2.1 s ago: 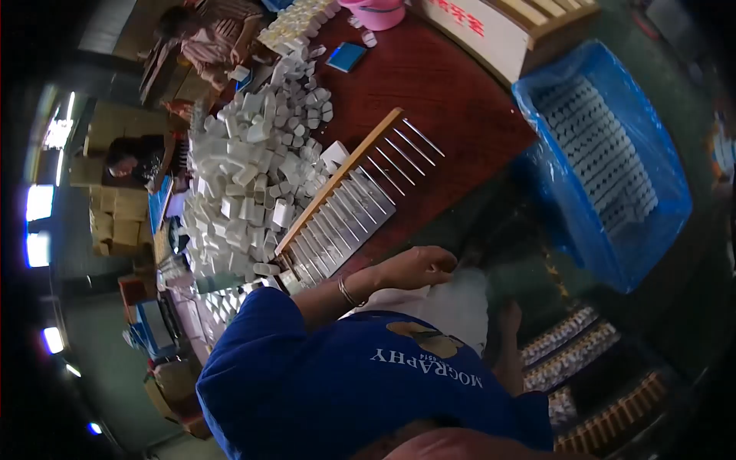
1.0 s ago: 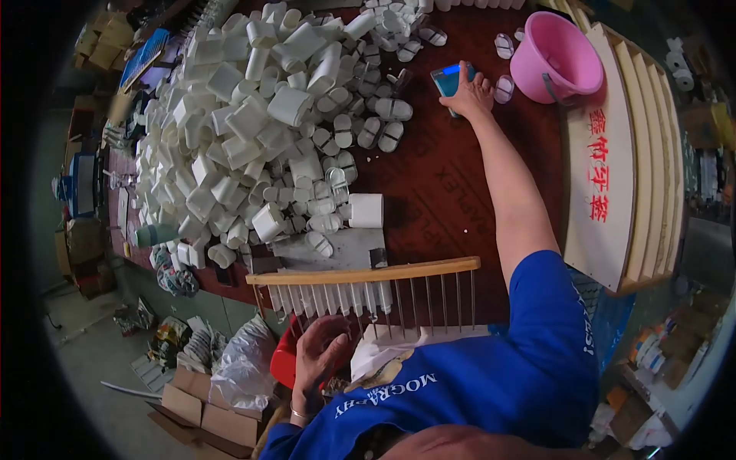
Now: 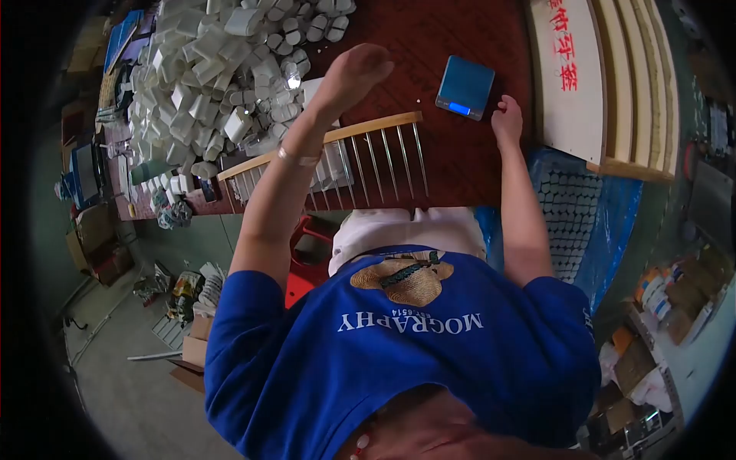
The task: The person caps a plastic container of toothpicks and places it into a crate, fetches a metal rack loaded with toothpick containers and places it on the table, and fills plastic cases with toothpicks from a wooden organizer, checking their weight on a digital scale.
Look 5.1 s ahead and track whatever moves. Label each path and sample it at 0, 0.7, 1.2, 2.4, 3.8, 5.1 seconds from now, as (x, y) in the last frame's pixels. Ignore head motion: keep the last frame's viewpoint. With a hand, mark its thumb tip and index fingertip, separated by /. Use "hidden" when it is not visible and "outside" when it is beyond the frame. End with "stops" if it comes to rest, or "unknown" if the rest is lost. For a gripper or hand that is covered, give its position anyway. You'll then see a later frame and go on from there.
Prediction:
blue digital scale: (466, 87) (414, 76) (375, 90) (342, 107) (372, 142) (379, 126)
wooden rack with metal prongs: (328, 163) (328, 163) (328, 163) (274, 174) (255, 185) (266, 176)
left hand: (392, 67)/(389, 62) (402, 74)/(397, 79) (362, 92)/(359, 99) (229, 189)/(205, 193) (297, 151)/(290, 136) (480, 118)/(489, 66)
right hand: (497, 110)/(500, 94) (443, 85)/(439, 65) (413, 92)/(400, 75) (317, 148)/(326, 136) (377, 125)/(374, 108) (475, 126)/(524, 64)

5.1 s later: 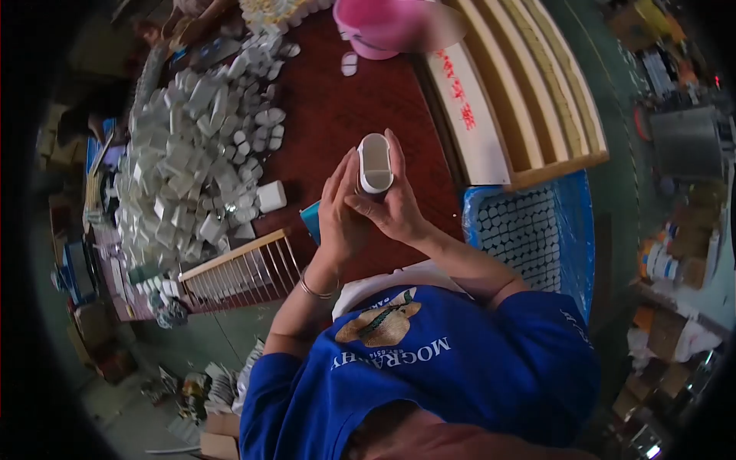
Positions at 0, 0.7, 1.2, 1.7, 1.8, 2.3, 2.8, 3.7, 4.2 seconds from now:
white plastic toothpick case: (375, 164) (412, 187) (408, 186) (412, 184) (414, 184) (424, 190) (436, 194) (443, 181) (497, 153)
bunch of toothpicks: hidden hidden hidden hidden hidden hidden hidden (542, 144) (552, 131)
left hand: (369, 192)/(355, 154) (428, 205)/(414, 175) (424, 199)/(410, 175) (428, 196)/(414, 171) (429, 196)/(415, 171) (440, 202)/(428, 175) (451, 208)/(441, 181) (459, 196)/(450, 172) (498, 167)/(501, 140)
right hand: (353, 203)/(383, 139) (561, 109)/(559, 106) (555, 130)/(557, 137) (544, 152)/(539, 150) (541, 155)/(536, 150) (521, 157)/(508, 140) (512, 157)/(504, 141) (558, 147)/(553, 142) (559, 138)/(562, 135)

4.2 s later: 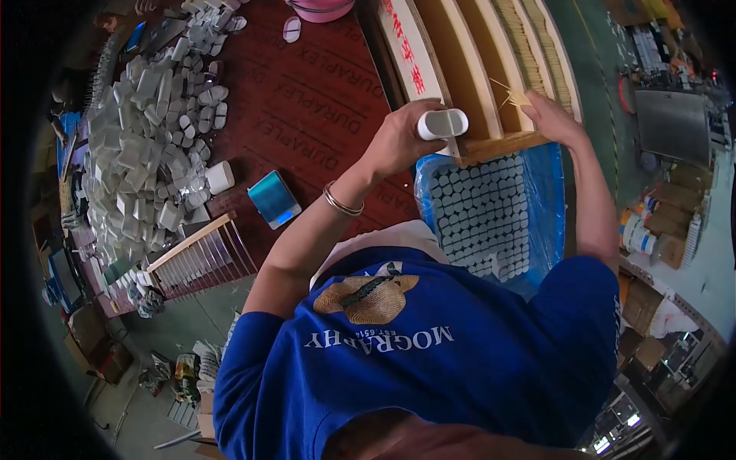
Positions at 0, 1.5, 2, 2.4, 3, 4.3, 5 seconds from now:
white plastic toothpick case: (442, 124) (516, 87) (508, 85) (503, 92) (497, 87) (474, 101) (464, 108)
bunch of toothpicks: (516, 98) (556, 90) (526, 87) (518, 94) (511, 84) (491, 95) (484, 107)
left hand: (442, 141)/(446, 110) (511, 111)/(518, 80) (507, 101)/(514, 72) (498, 105)/(510, 81) (500, 101)/(499, 75) (472, 120)/(480, 84) (458, 124)/(468, 87)
right hand: (524, 107)/(529, 103) (558, 100)/(564, 99) (537, 97)/(544, 93) (539, 103)/(536, 97) (525, 85)/(520, 73) (487, 122)/(480, 105) (497, 132)/(496, 119)

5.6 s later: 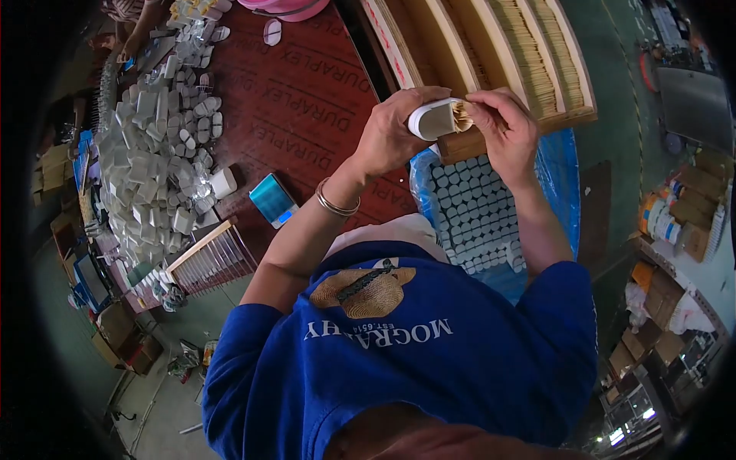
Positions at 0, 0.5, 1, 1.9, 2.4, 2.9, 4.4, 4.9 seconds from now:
white plastic toothpick case: (436, 120) (435, 126) (430, 126) (397, 130) (382, 133) (394, 135) (479, 86) (482, 89)
bunch of toothpicks: (462, 115) (463, 120) (456, 118) (424, 125) (405, 127) (418, 130) hidden hidden
left hand: (441, 138)/(445, 98) (432, 134)/(441, 99) (424, 133)/(434, 95) (408, 140)/(408, 105) (393, 146)/(388, 109) (404, 147)/(401, 111) (470, 102)/(482, 67) (479, 103)/(484, 72)
right hand: (467, 108)/(473, 93) (451, 146)/(442, 133) (447, 145)/(445, 134) (499, 90)/(496, 77) (477, 58)/(455, 55) (487, 93)/(481, 76) (535, 101)/(531, 96) (514, 91)/(513, 90)

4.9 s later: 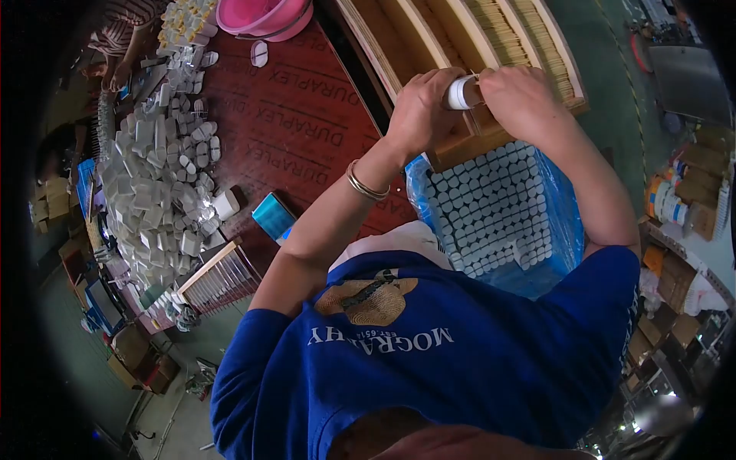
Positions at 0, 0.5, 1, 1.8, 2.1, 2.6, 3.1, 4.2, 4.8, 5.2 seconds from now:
white plastic toothpick case: (463, 93) (459, 86) (454, 91) (440, 95) (387, 151) (265, 227) (261, 224) (261, 224) (258, 223) (264, 226)
bunch of toothpicks: (478, 90) (479, 78) (475, 83) (468, 87) (412, 140) (267, 219) (262, 218) (262, 218) (259, 211) (272, 215)
left hand: (463, 107)/(464, 76) (461, 100)/(458, 68) (459, 107)/(457, 73) (450, 113)/(443, 77) (400, 166)/(383, 131) (277, 228)/(258, 224) (276, 228)/(245, 222) (283, 246)/(258, 242) (269, 224)/(248, 223) (276, 230)/(249, 223)
right hand: (497, 92)/(497, 90) (483, 82)/(490, 76) (483, 86)/(484, 76) (508, 89)/(514, 90) (437, 127)/(459, 129) (316, 224)/(323, 219) (310, 231)/(317, 226) (325, 223)/(328, 219) (283, 237)/(278, 231) (285, 239)/(266, 236)

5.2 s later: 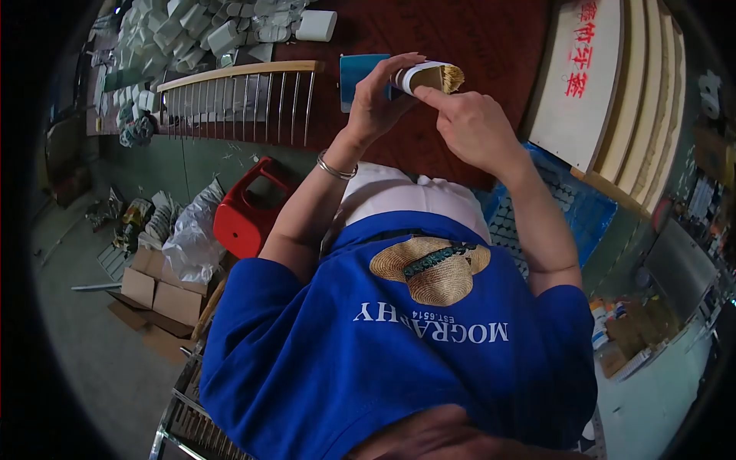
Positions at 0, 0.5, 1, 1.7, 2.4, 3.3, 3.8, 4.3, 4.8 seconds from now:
white plastic toothpick case: (427, 78) (446, 97) (459, 101) (472, 93) (484, 86) (477, 90) (476, 88) (476, 88) hidden
white plastic toothpick case: (316, 25) (316, 25) (316, 25) (316, 25) (316, 25) (316, 25) (328, 28) (458, 25) (493, 56)
bunch of toothpicks: (452, 78) (476, 100) (486, 102) (499, 95) (512, 89) (493, 91) (491, 89) (491, 89) hidden
small bunch of toothpicks: hidden hidden hidden hidden (510, 101) (519, 101) (500, 91) (515, 35) (509, 46)
left hand: (423, 94)/(412, 59) (444, 111)/(447, 78) (442, 109)/(455, 79) unknown
right hand: (442, 113)/(420, 89) (474, 130)/(462, 104) (473, 121)/(473, 121) (491, 123)/(487, 112) (529, 112)/(530, 107) (535, 110)/(531, 107) (511, 96)/(507, 93) (541, 47)/(541, 47) (510, 56)/(514, 47)

